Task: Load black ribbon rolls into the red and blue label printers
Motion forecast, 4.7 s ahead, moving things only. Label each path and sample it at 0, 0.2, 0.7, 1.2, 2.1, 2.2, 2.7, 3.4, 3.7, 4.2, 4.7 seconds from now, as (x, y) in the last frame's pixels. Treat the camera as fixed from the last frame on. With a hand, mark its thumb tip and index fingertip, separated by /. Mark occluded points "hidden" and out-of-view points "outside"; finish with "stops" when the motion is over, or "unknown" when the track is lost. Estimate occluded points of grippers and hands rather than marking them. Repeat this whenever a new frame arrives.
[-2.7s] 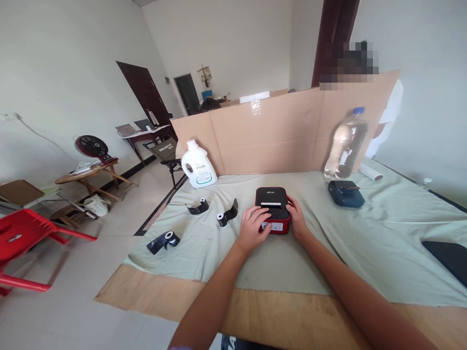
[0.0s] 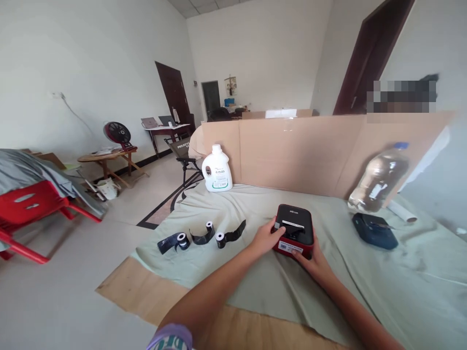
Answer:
red and black label printer: (294, 230) (282, 217) (223, 198) stops
dark blue label printer: (374, 230) (374, 230) (374, 230) (374, 230) (337, 228) (316, 229) (291, 233) stops
left hand: (283, 228)/(283, 220) (270, 213)/(272, 204) (214, 195)/(216, 191) (231, 213)/(235, 209) (313, 307)/(317, 281) (313, 311)/(318, 284) (306, 286)/(310, 286) (274, 222)/(267, 213) (269, 225)/(263, 222) (279, 227)/(280, 233) (281, 229)/(281, 234)
right hand: (295, 250)/(309, 225) (279, 229)/(294, 207) (220, 205)/(227, 188) (288, 222)/(286, 214) (323, 233)/(336, 230) (309, 235)/(326, 229) (283, 243)/(305, 229) (285, 246)/(304, 228) stops

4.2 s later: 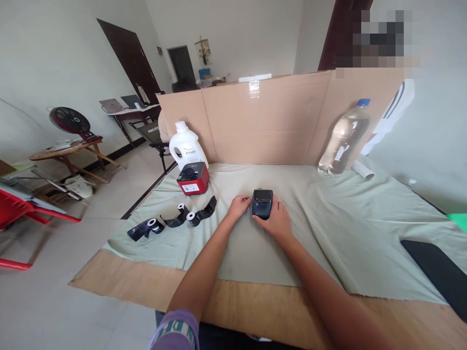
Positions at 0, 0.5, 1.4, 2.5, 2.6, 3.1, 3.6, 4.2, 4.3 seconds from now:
left hand: (251, 198)/(253, 203) (253, 200)/(253, 205) (255, 199)/(253, 205) (254, 196)/(254, 195) (254, 195)/(254, 195) (258, 189)/(259, 194) (254, 184)/(253, 184) (265, 194)/(266, 192) (265, 199)/(267, 196)

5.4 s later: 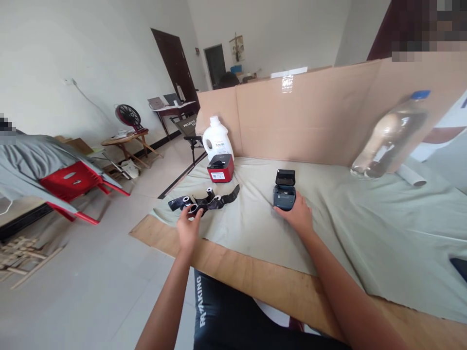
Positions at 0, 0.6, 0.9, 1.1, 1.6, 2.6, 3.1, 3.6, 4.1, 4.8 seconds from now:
black ribbon roll with white core: (218, 202) (218, 201) (220, 199) (222, 185) (286, 181) (289, 187) (286, 186) (286, 186) (285, 189) (283, 192)
black ribbon roll with white core: (194, 209) (205, 213) stops
left hand: (203, 209)/(197, 205) (215, 202)/(213, 198) (220, 201)/(218, 200) (220, 188)/(220, 186) (280, 180)/(282, 178) (285, 185)/(290, 173) (282, 186)/(282, 174) (282, 188)/(284, 180) (283, 196)/(286, 193) (280, 206)/(288, 202)
right hand: (277, 206)/(295, 191) (277, 206)/(295, 191) (277, 206)/(295, 191) (276, 206)/(294, 191) (277, 207)/(291, 193) (299, 189)/(297, 182) (287, 188)/(284, 186) (291, 189)/(286, 184) (291, 190)/(289, 187) (292, 179)/(294, 169)

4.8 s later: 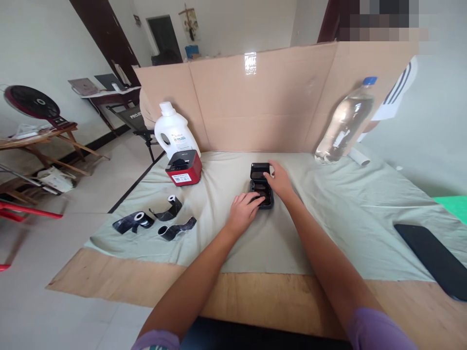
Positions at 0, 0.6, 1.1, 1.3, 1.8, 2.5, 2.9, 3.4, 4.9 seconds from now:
left hand: (257, 204)/(265, 198) (257, 210)/(266, 204) (259, 209)/(267, 203) (260, 209)/(267, 203) (260, 212)/(269, 205) (255, 207)/(257, 188) stops
right hand: (266, 173)/(267, 161) (266, 183)/(264, 183) (260, 188)/(261, 178) (261, 188)/(261, 178) (260, 189)/(261, 179) (265, 186)/(264, 180) stops

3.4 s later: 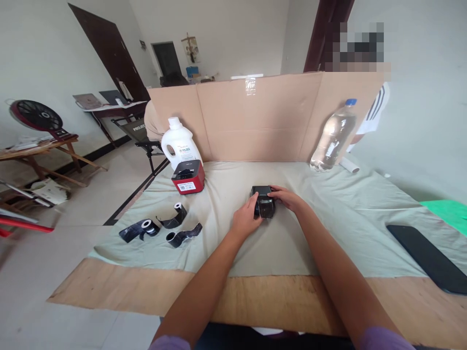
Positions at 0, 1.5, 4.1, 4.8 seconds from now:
red and black label printer: (188, 177) (188, 177) (193, 175) (265, 195)
dark blue label printer: (263, 201) (263, 201) (327, 182) (327, 182)
left hand: (262, 215)/(258, 192) (261, 215)/(257, 194) (179, 174)/(185, 175) (254, 199)/(249, 187)
right hand: (268, 194)/(265, 187) (268, 194)/(266, 186) (184, 185)/(201, 163) (265, 209)/(285, 187)

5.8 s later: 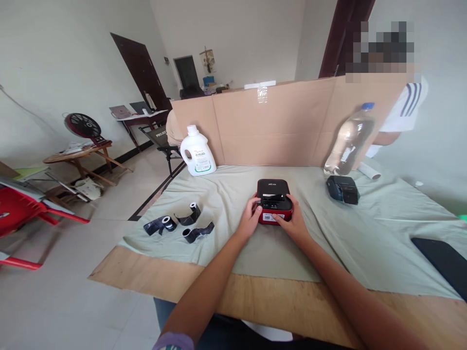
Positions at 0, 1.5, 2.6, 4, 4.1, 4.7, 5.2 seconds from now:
black ribbon roll with white core: hidden (269, 191) (271, 192) (270, 192) (270, 190) (237, 194) (232, 191)
left hand: (260, 206)/(261, 200) (257, 206)/(261, 198) (257, 205)/(260, 198) (258, 205)/(261, 198) (258, 206)/(261, 198) (237, 193)/(237, 185) (228, 192)/(224, 184)
right hand: (274, 214)/(287, 195) (290, 190)/(283, 187) (275, 192)/(269, 193) (270, 196)/(269, 194) (272, 194)/(269, 190) (244, 195)/(243, 192) (241, 189)/(240, 187)

